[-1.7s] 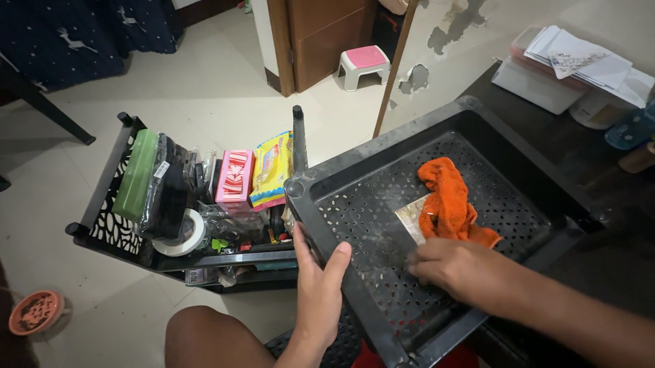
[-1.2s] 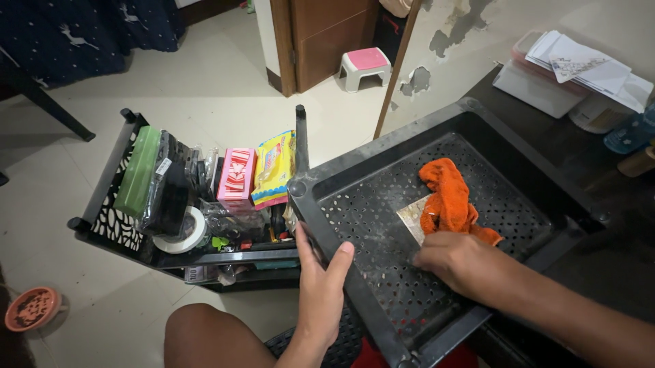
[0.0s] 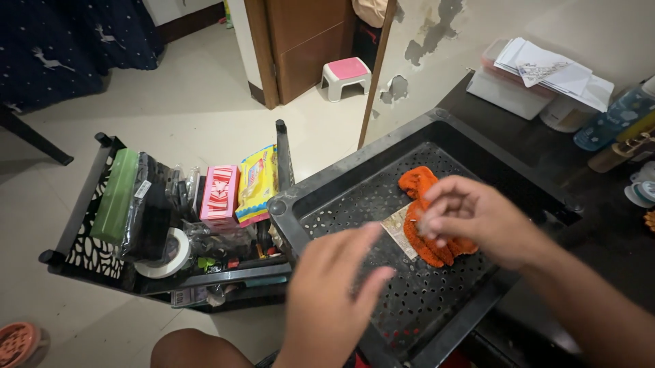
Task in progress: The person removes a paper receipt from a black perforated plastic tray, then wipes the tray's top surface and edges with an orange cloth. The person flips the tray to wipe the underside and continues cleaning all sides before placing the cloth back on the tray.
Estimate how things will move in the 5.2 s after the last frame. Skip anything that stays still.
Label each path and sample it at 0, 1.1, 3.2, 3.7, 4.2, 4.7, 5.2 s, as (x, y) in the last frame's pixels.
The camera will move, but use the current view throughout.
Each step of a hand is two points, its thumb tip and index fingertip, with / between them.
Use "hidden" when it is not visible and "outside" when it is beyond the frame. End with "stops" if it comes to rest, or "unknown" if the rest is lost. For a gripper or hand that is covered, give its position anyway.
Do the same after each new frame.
black perforated plastic tray: (418, 233) (418, 233) (418, 233) (418, 233) (418, 233) (406, 218) (449, 219)
orange cloth: (428, 220) (428, 220) (428, 220) (417, 212) (410, 206) (404, 202) (358, 217)
small grayish scrap: (423, 225) (353, 224) hidden outside hidden hidden hidden
left hand: (385, 273)/(368, 228) (348, 221)/(347, 203) (256, 248)/(255, 242) outside outside (293, 256)/(252, 237) (362, 234)/(308, 213)
right hand: (433, 221)/(427, 204) (407, 179)/(400, 165) (342, 236)/(335, 224) unknown

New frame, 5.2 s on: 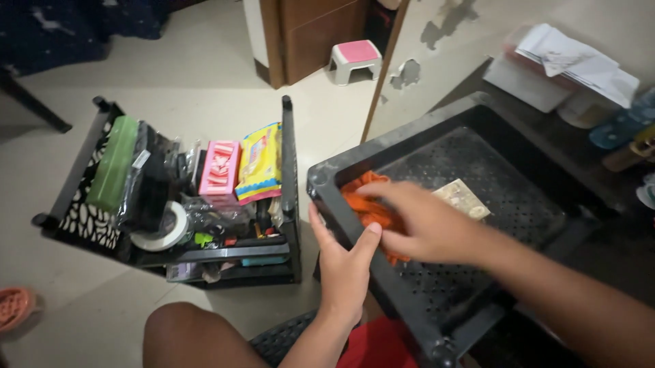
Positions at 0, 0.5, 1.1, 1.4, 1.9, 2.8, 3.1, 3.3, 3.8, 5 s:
black perforated plastic tray: (458, 215) (464, 207) (465, 209) (462, 203) (455, 209) (453, 206) (451, 203) (453, 201) (446, 203) (447, 198)
orange cloth: (372, 210) (377, 196) (402, 173) (391, 182) (468, 145) (462, 155) (465, 158) (464, 164) (366, 187) (472, 140)
left hand: (372, 227)/(314, 201) (380, 229)/(312, 194) (381, 228)/(314, 196) (381, 229)/(313, 196) (380, 229)/(313, 197) (382, 229)/(309, 196) (380, 228)/(308, 196) (378, 230)/(307, 197) (370, 227)/(301, 193) (376, 224)/(307, 195)
right hand: (384, 225)/(367, 187) (384, 215)/(365, 203) (419, 192)/(399, 174) (398, 202)/(380, 189) (465, 141)/(457, 133) (460, 132)/(459, 123) (458, 153)/(447, 136) (454, 154)/(443, 137) (356, 210)/(343, 203) (471, 148)/(461, 137)

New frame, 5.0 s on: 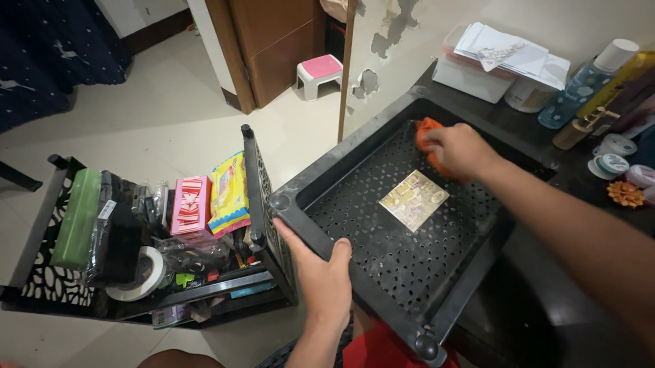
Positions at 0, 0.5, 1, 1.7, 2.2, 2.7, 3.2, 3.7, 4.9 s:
orange cloth: (430, 143) (367, 216) (445, 159) (385, 231) (452, 173) (411, 208) (410, 206) (434, 186) (476, 189)
left hand: (344, 240)/(276, 222) (344, 240)/(273, 222) (345, 242)/(276, 224) (343, 240)/(276, 222) (345, 243)/(277, 223) (346, 245)/(278, 225) (345, 241)/(276, 224) (343, 239)/(273, 222) (317, 214)/(265, 194)
right hand: (429, 151)/(419, 142) (378, 230)/(358, 218) (440, 153)/(433, 146) (404, 261)/(382, 244) (449, 188)/(440, 167) (437, 233)/(424, 222) (426, 238)/(415, 226) (452, 219)/(443, 211) (492, 210)/(484, 192)

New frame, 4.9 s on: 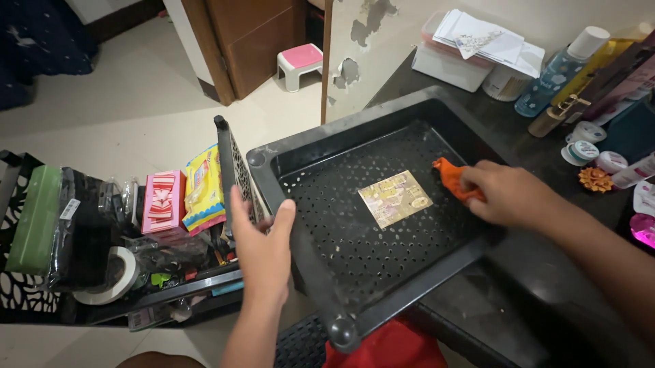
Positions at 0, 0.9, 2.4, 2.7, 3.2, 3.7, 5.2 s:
black perforated plastic tray: (394, 200) (409, 196) (419, 201) (420, 200) (424, 201) (423, 201) (438, 209)
orange cloth: (456, 180) (355, 227) (373, 262) (442, 231) (498, 197) (464, 149) (416, 141)
left hand: (294, 210)/(239, 190) (312, 243)/(284, 215) (337, 248)/(302, 219) (340, 247)/(304, 220) (339, 247)/(302, 216) (342, 251)/(301, 216) (356, 252)/(312, 220)
right hand: (471, 201)/(464, 183) (331, 184)/(327, 178) (414, 284)/(394, 298) (475, 242)/(468, 256) (546, 237)/(533, 223) (484, 180)/(490, 178) (422, 151)/(413, 145)

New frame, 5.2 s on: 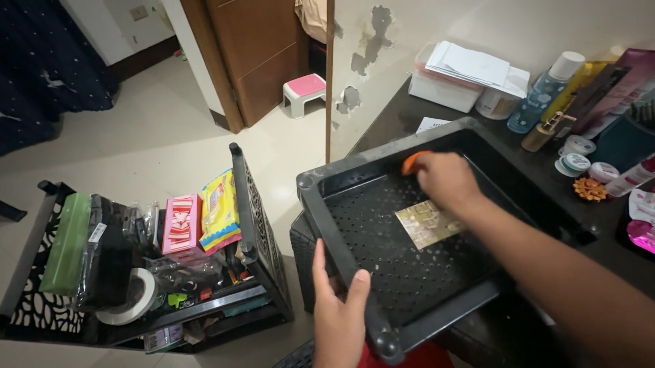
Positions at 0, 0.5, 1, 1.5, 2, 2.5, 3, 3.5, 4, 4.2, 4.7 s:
black perforated plastic tray: (435, 225) (440, 241) (457, 237) (453, 234) (452, 231) (450, 231) (453, 234) (452, 235) (448, 234) (443, 224) (444, 230)
orange cloth: (412, 163) (401, 173) (397, 206) (445, 178) (452, 149) (449, 170) (453, 137) (506, 169) (524, 220) (482, 276) (426, 302)
left hand: (360, 269)/(319, 240) (334, 223)/(283, 195) (343, 229)/(320, 196) (344, 233)/(324, 197) (345, 233)/(323, 198) (343, 230)/(322, 196) (347, 233)/(329, 198) (342, 231)/(325, 200) (333, 227)/(320, 199) (333, 224)/(317, 198) (332, 222)/(313, 199)
right hand: (419, 171)/(411, 166) (405, 185)/(408, 179) (345, 234)/(338, 221) (401, 185)/(397, 177) (452, 139)/(456, 133) (412, 184)/(407, 180) (454, 156)/(452, 153) (518, 189)/(520, 194) (534, 248)/(520, 238) (486, 300)/(473, 296) (374, 264)/(367, 262)

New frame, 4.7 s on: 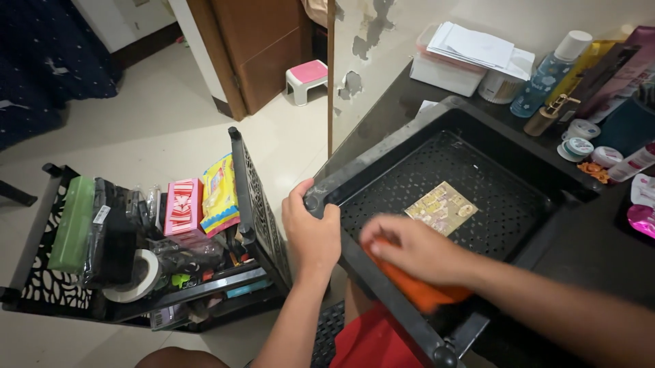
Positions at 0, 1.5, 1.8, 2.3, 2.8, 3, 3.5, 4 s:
black perforated plastic tray: (442, 216) (438, 208) (440, 211) (433, 211) (432, 212) (436, 208) (434, 206) (429, 208)
orange cloth: (422, 286) (321, 195) (344, 233) (442, 299) (416, 295) (352, 257) (299, 186) (352, 138)
left hand: (329, 207)/(311, 183) (302, 216)/(305, 199) (303, 213)/(308, 199) (300, 214)/(307, 204) (297, 216)/(303, 204) (299, 215)/(305, 203) (295, 211)/(302, 200) (311, 212)/(301, 200)
right hand: (371, 249)/(364, 247) (320, 228)/(301, 207) (368, 268)/(341, 260) outside/(458, 350) (430, 335)/(398, 323) (366, 271)/(341, 263) (309, 201)/(300, 190) (359, 128)/(349, 110)

